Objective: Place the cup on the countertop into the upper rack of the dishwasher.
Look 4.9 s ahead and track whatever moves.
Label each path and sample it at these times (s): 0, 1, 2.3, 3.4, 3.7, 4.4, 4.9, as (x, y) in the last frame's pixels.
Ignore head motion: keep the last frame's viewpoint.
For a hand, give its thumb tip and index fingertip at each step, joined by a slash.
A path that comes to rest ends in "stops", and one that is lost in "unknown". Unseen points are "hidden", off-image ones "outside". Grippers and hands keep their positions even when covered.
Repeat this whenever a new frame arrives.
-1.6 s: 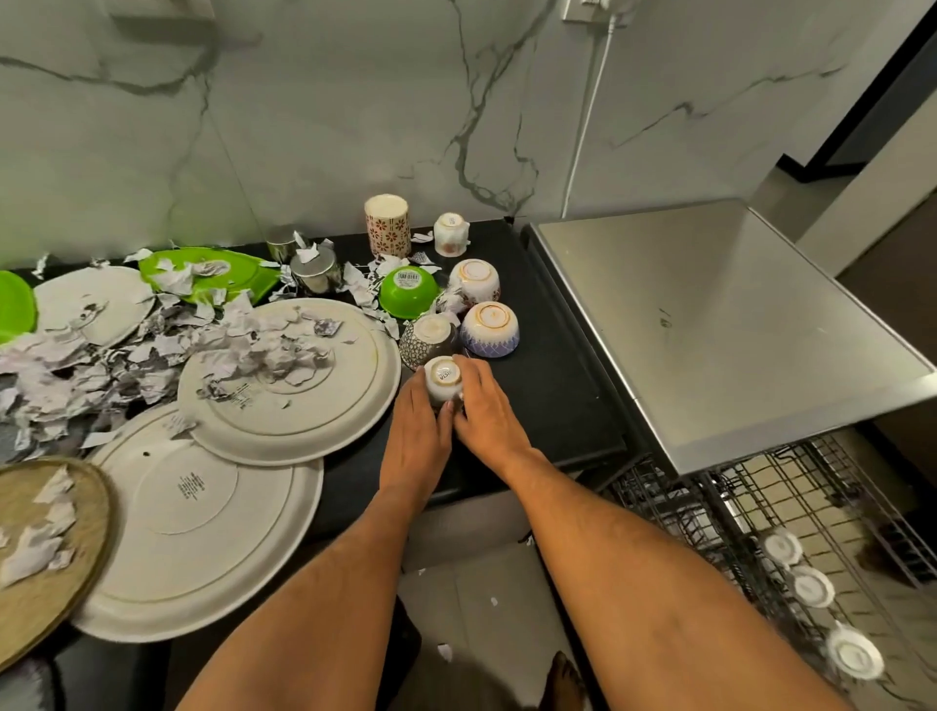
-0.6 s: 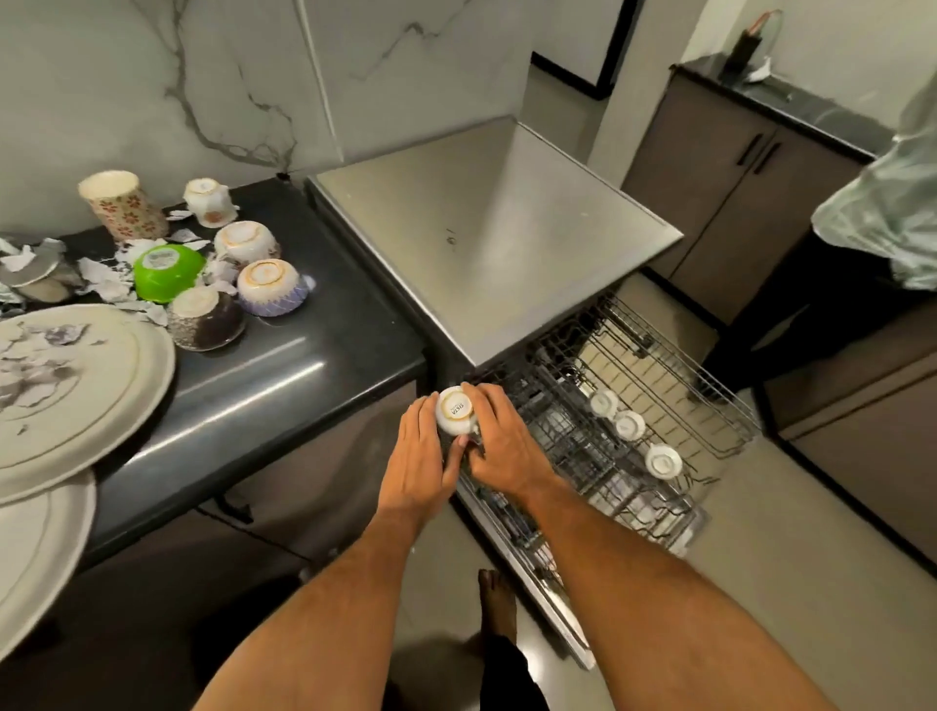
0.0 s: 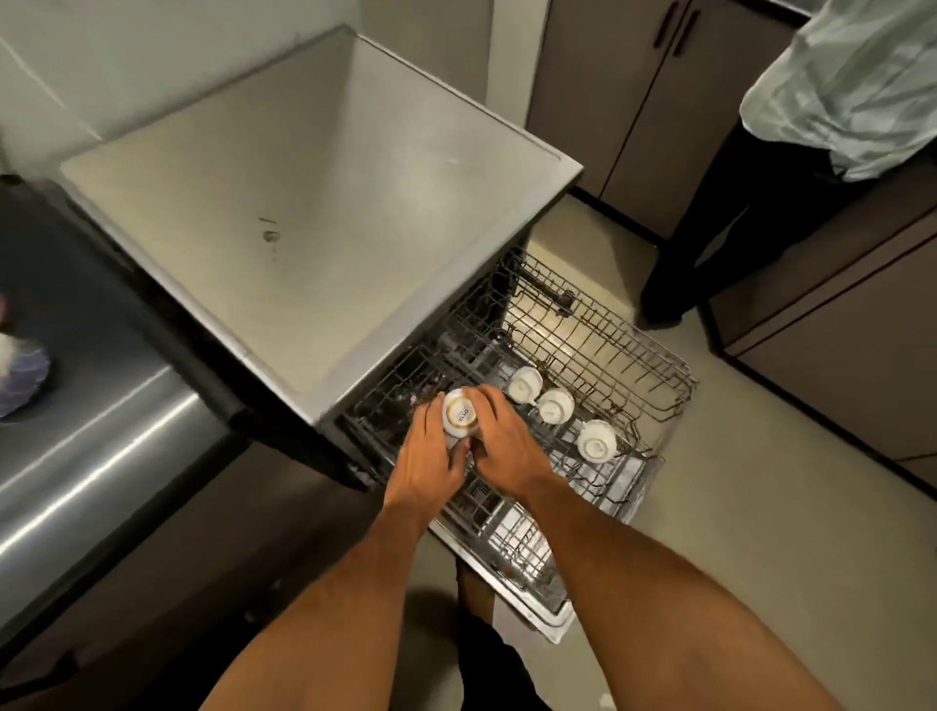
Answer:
small white cup with gold-ringed base: (461, 412) (493, 360) stops
blue and white patterned cup: (18, 374) (18, 374) (18, 374) (18, 374) (18, 374) outside (54, 393)
left hand: (464, 444)/(448, 397) (499, 370)/(485, 340) (463, 385)/(442, 355) (7, 538)/outside outside outside outside
right hand: (479, 447)/(467, 390) (499, 393)/(499, 335) (492, 413)/(490, 353) (52, 508)/(61, 425) outside outside (21, 461)/(4, 366)

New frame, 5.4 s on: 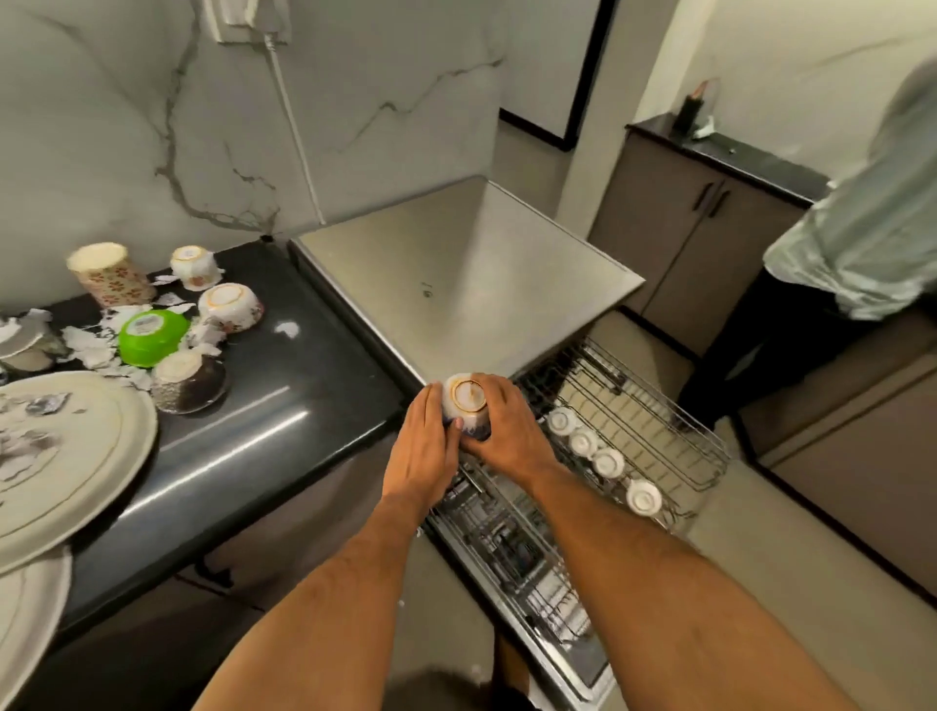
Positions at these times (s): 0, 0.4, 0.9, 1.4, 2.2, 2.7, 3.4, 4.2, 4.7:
blue and white patterned cup: (466, 403) (578, 415) (661, 448) (675, 462) (669, 473) (677, 483) stops
left hand: (458, 417)/(435, 383) (572, 429)/(557, 396) (658, 462)/(655, 432) (664, 472)/(668, 454) (664, 478)/(666, 463) (653, 450)/(647, 428) (470, 413)/(446, 382) (176, 418)/(139, 400) (176, 387)/(140, 376)
right hand: (451, 428)/(473, 377) (568, 440)/(589, 397) (654, 474)/(677, 426) (680, 489)/(683, 443) (667, 493)/(678, 455) (655, 476)/(673, 439) (495, 403)/(509, 372) (211, 401)/(211, 344) (198, 400)/(190, 348)

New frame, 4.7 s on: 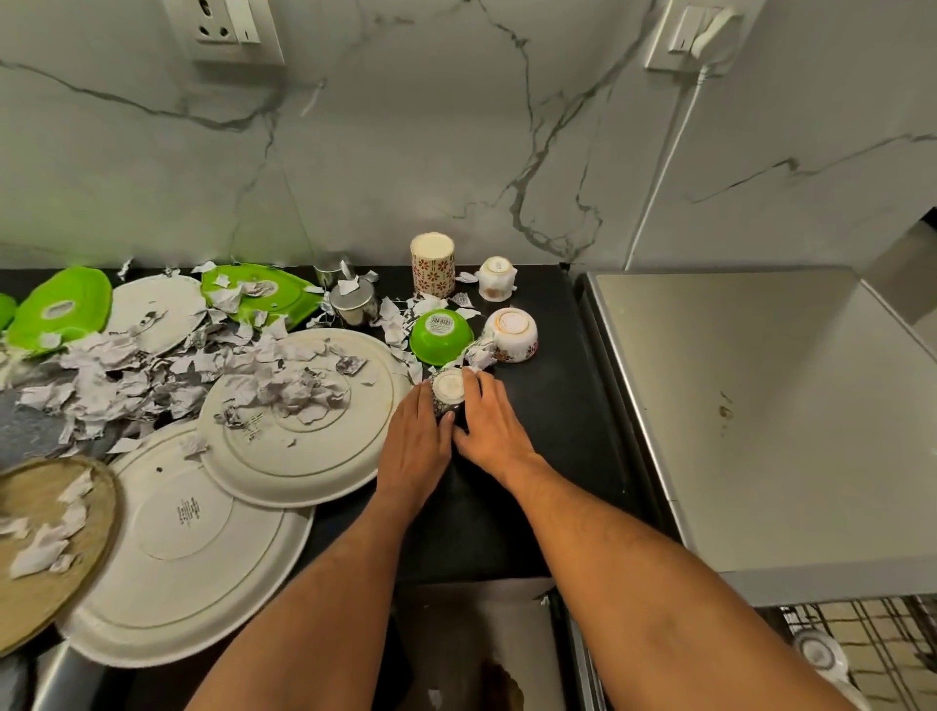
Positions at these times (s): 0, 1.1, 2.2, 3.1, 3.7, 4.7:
dark patterned cup: (448, 390) (741, 695) outside outside outside outside
left hand: (445, 413)/(422, 384) outside/(728, 665) outside outside outside (592, 543)/(576, 476)
right hand: (454, 428)/(469, 372) outside/(797, 710) outside outside outside (644, 553)/(683, 511)

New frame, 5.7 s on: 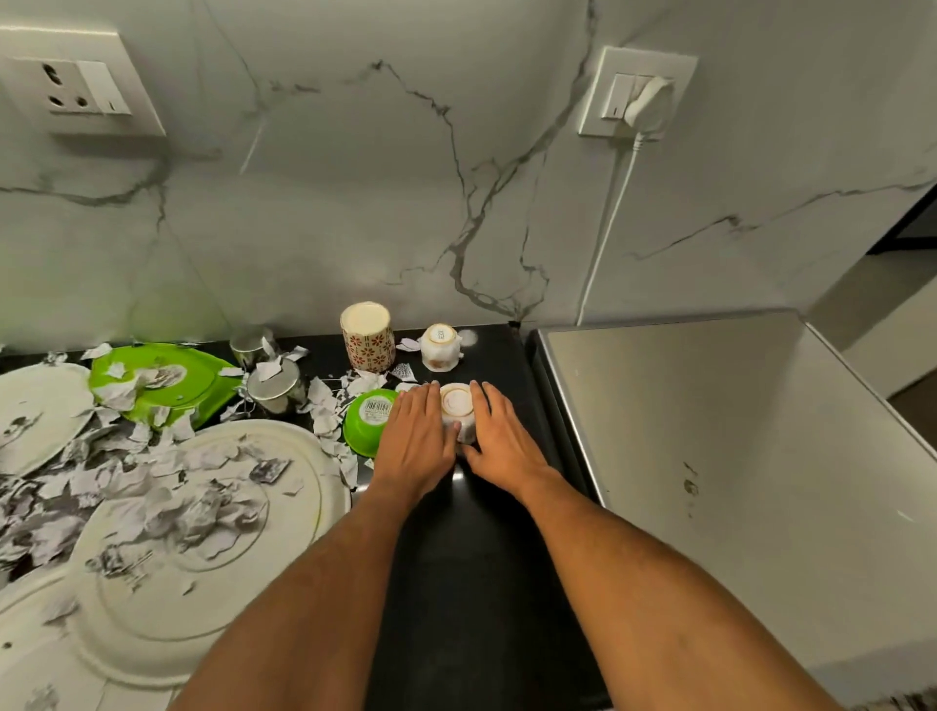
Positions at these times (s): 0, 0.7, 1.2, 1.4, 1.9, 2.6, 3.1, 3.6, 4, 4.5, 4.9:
wide white floral cup: (458, 408) (490, 440) (584, 636) outside outside outside outside outside outside stops
left hand: (453, 420)/(430, 386) (486, 454)/(467, 413) (579, 652)/(564, 584) outside/(662, 664) outside outside outside outside outside outside outside
right hand: (458, 441)/(477, 381) (485, 476)/(504, 410) (560, 669)/(601, 590) outside/(700, 676) outside outside outside outside outside outside outside

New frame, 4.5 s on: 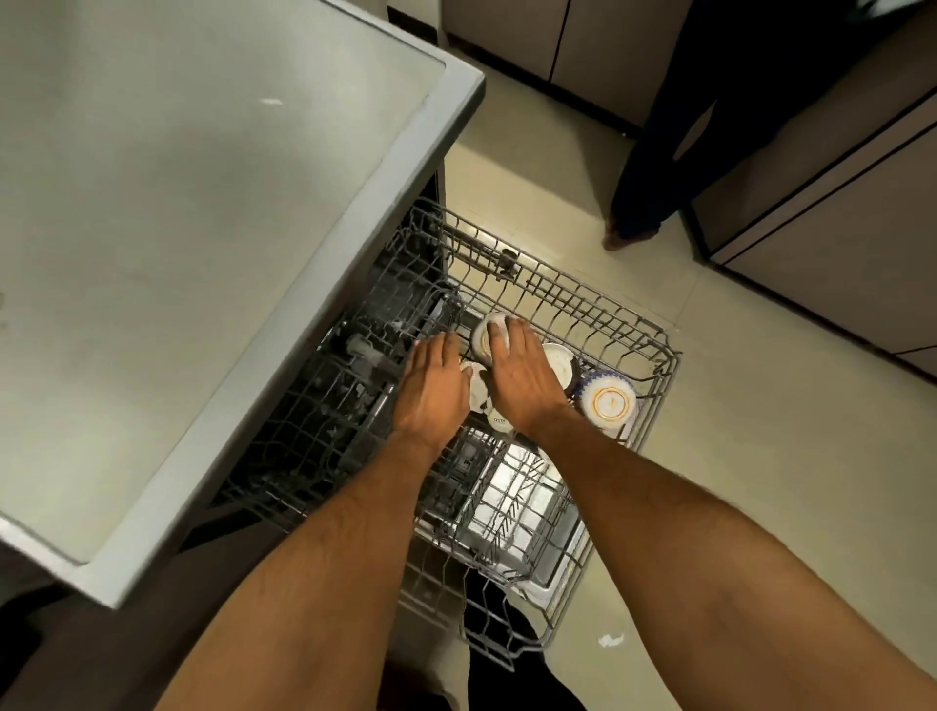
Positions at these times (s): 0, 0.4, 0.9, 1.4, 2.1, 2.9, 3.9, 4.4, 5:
small green bowl: outside outside outside outside outside outside (215, 578) (417, 416) (444, 307)
left hand: (466, 367)/(447, 330) (398, 467)/(368, 411) outside outside outside outside (197, 660)/(130, 585) (406, 459)/(377, 399) (440, 334)/(418, 291)
right hand: (496, 385)/(498, 323) (428, 449)/(437, 380) outside outside outside outside (262, 651)/(232, 547) (431, 473)/(437, 381) (453, 357)/(450, 283)

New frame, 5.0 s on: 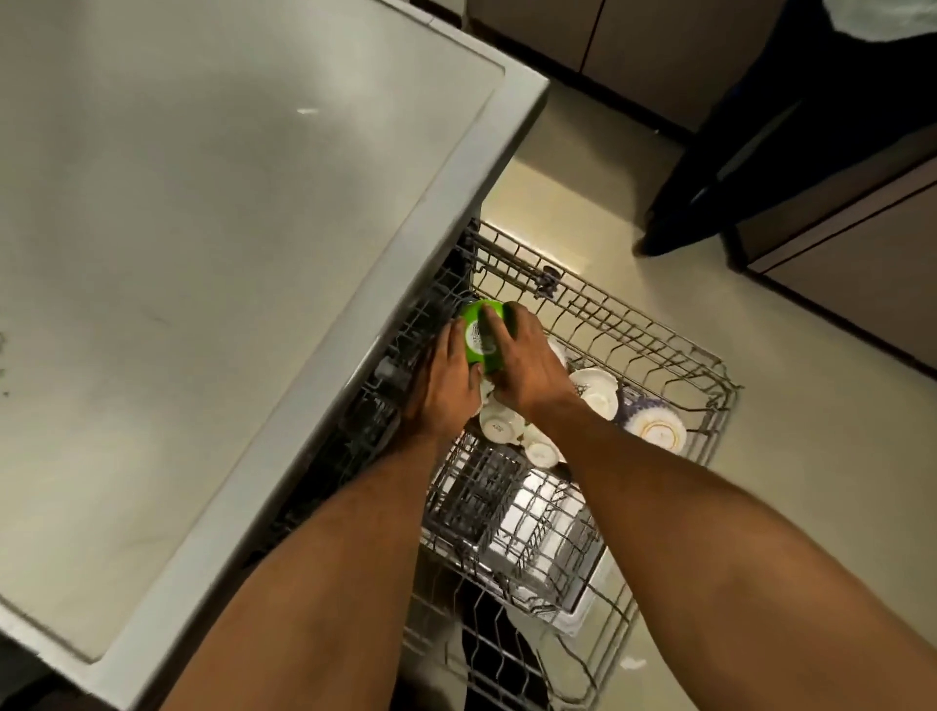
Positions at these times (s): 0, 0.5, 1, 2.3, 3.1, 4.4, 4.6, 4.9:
small green bowl: (482, 331) (476, 317) (479, 319) (459, 353) stops
left hand: (478, 363)/(455, 315) (478, 349)/(458, 308) (470, 355)/(452, 313) outside outside outside outside outside
right hand: (491, 387)/(491, 307) (486, 359)/(481, 294) (481, 365)/(487, 303) outside outside outside outside outside

